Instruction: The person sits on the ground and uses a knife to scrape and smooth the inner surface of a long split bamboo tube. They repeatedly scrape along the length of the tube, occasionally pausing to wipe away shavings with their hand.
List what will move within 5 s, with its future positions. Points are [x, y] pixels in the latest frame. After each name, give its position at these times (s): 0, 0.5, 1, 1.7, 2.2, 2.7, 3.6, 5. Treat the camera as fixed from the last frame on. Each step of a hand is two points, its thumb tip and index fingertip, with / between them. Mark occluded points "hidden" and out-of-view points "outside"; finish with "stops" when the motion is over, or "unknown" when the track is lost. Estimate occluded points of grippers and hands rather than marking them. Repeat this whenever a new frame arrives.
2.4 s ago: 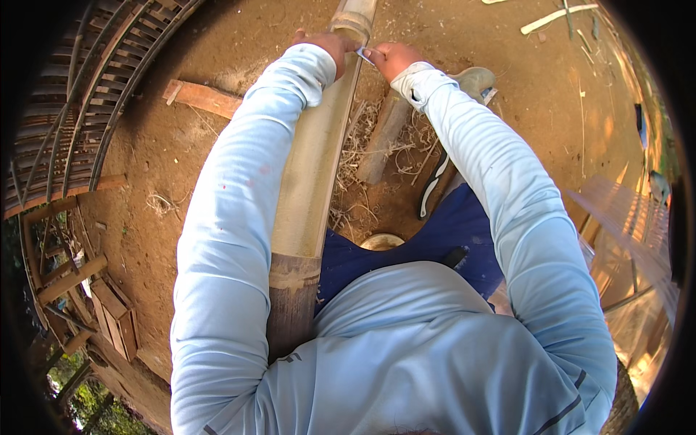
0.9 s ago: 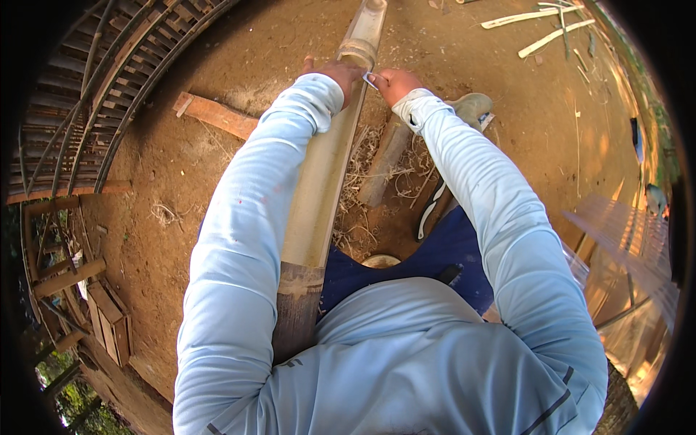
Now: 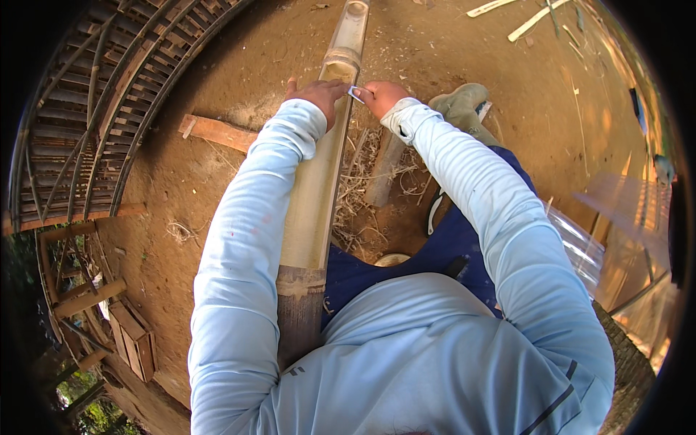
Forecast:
long split bamboo tube: [314, 190] [311, 192] [310, 192] [309, 197] [309, 197] [308, 206] [309, 216] [304, 197]
small pointed knife: [358, 96] [356, 103] [357, 106] [353, 122] [351, 133] [348, 147] [344, 165] [388, 144]
left hand: [325, 107]/[345, 85] [325, 111]/[343, 92] [323, 115]/[343, 95] [311, 130]/[339, 110] [305, 144]/[337, 122] [298, 161]/[332, 137] [295, 179]/[329, 150] [343, 113]/[349, 94]
right hand: [353, 92]/[362, 99] [352, 99]/[362, 106] [351, 102]/[363, 109] [348, 118]/[362, 125] [348, 132]/[359, 139] [347, 144]/[360, 152] [341, 162]/[357, 169] [379, 146]/[381, 157]

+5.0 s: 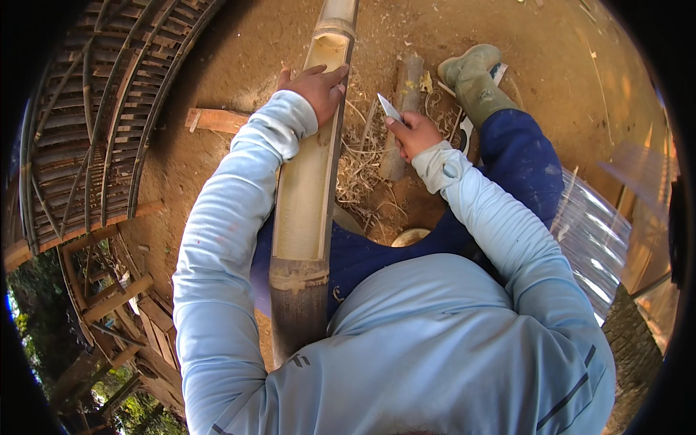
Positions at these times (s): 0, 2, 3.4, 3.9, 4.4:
long split bamboo tube: [309, 179] [341, 175] [344, 176] [340, 173] [339, 174]
small pointed knife: [394, 114] [362, 47] [366, 62] [364, 65] [363, 76]
left hand: [339, 87]/[344, 66] [336, 59]/[354, 36] [329, 74]/[353, 55] [326, 82]/[351, 59] [324, 92]/[349, 70]
right hand: [384, 117]/[389, 129] [353, 44]/[367, 46] [358, 56]/[373, 59] [356, 60]/[375, 64] [356, 71]/[376, 75]

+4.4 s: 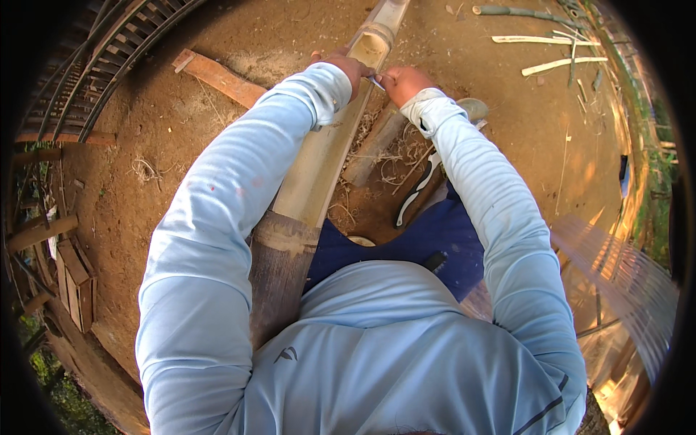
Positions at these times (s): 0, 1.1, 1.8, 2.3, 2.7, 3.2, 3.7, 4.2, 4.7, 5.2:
long split bamboo tube: [318, 161] [316, 169] [314, 177] [316, 187] [322, 184] [315, 177] [307, 172] [300, 181] [301, 181] [316, 158]
small pointed knife: [378, 83] [371, 106] [367, 118] [357, 142] [350, 163] [365, 195] [372, 205] [376, 198] stops
left hand: [340, 81]/[368, 72] [328, 101]/[360, 91] [323, 110]/[352, 102] [314, 137]/[342, 127] [301, 158]/[333, 148] [286, 164]/[316, 156] [328, 115]/[356, 101] [330, 117]/[364, 91] [319, 130]/[358, 100] [294, 185]/[300, 185]
right hand: [376, 76]/[389, 87] [368, 100]/[381, 108] [365, 111]/[378, 121] [356, 139]/[367, 145] [351, 162]/[362, 168] [367, 195]/[370, 207] [376, 202]/[376, 213] [378, 199]/[377, 210] [378, 195]/[376, 206] [376, 195]/[373, 202]

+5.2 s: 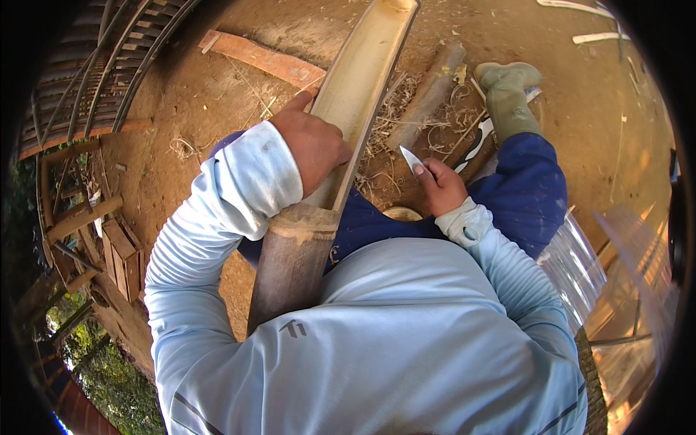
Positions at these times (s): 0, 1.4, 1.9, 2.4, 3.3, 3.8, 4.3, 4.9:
long split bamboo tube: [341, 130] [330, 139] [330, 139] [333, 140] [336, 135] [331, 140] [327, 142] [325, 149]
small pointed knife: [415, 164] [364, 230] [374, 215] [423, 158] [411, 163] [414, 153] [414, 86] [392, 67]
left hand: [318, 161]/[326, 161] [293, 77]/[288, 57] [304, 85]/[297, 67] [381, 64]/[396, 42] [348, 114]/[374, 87] [337, 124]/[358, 105] [358, 41]/[390, 36] [364, 136]/[383, 44]
right hand: [416, 167]/[414, 174] [361, 261]/[351, 230] [374, 222]/[367, 210] [413, 175]/[425, 162] [403, 175]/[414, 167] [410, 167]/[412, 156] [415, 90]/[412, 93] [392, 63]/[404, 71]

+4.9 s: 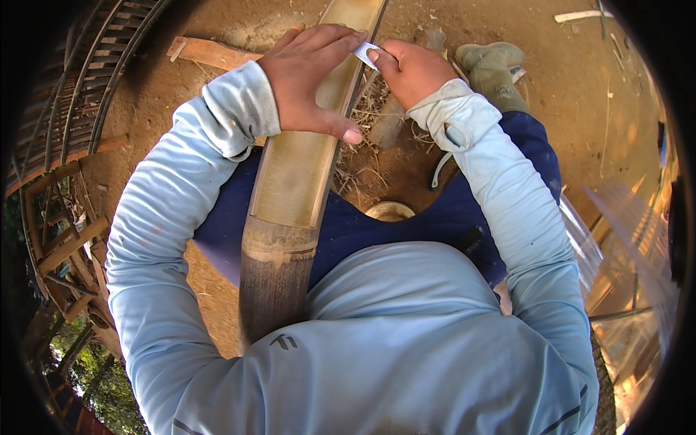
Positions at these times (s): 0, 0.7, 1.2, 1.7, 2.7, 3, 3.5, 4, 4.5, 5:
long split bamboo tube: [303, 152] [303, 163] [304, 165] [306, 162] [309, 160] [311, 163] [311, 173] [312, 175] [308, 180] [308, 180]
small pointed knife: [370, 57] [369, 74] [367, 91] [366, 101] [365, 112] [365, 117] [354, 156] [354, 175] [351, 197] [347, 223]
left hand: [345, 135]/[359, 33] [325, 168]/[361, 53] [316, 185]/[358, 67] [320, 184]/[357, 80] [325, 193]/[355, 93] [318, 233]/[348, 97] [301, 270]/[339, 131] [299, 282]/[333, 156] [303, 280]/[330, 183] [301, 277]/[328, 207]
right hand: [370, 53]/[383, 61] [369, 73]/[382, 80] [368, 89]/[381, 99] [367, 100]/[381, 110] [365, 114]/[381, 121] [363, 120]/[381, 129] [355, 157]/[375, 161] [355, 178]/[373, 177] [352, 204]/[369, 201] [349, 227]/[367, 220]

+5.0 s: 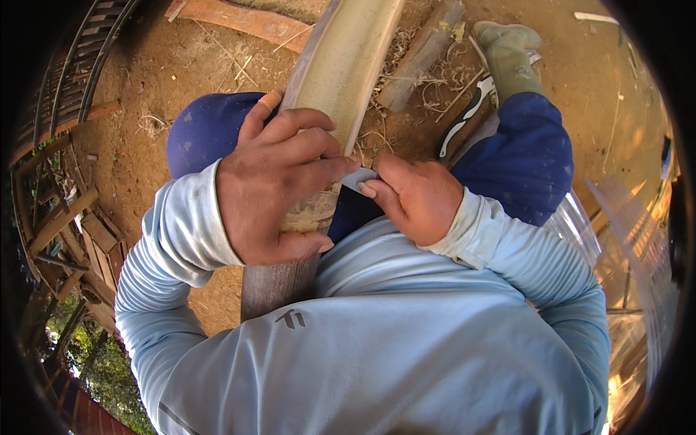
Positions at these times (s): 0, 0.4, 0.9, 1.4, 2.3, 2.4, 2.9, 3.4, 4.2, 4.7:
long split bamboo tube: [318, 136] [313, 137] [309, 133] [317, 111] [319, 106] [317, 106] [317, 110] [315, 111] [311, 107] [321, 106]
small pointed knife: [363, 183] [357, 187] [438, 133] [427, 130] [424, 125] [425, 124] [425, 124] [422, 127] [416, 124] [416, 123]
left hand: [311, 240]/[346, 162] [312, 240]/[341, 157] [307, 216]/[323, 145] [312, 210]/[308, 167] [298, 262]/[297, 184] [298, 262]/[297, 185] [300, 262]/[298, 187] [301, 273]/[287, 195] [385, 65]/outside [315, 152]/[346, 101]
right hand: [366, 186]/[385, 181] [362, 195]/[381, 187] [436, 137]/[442, 157] [429, 132]/[431, 152] [426, 128]/[422, 144] [426, 127]/[423, 144] [426, 127]/[423, 143] [423, 131]/[421, 146] [416, 130]/[417, 140] [415, 129]/[413, 135]

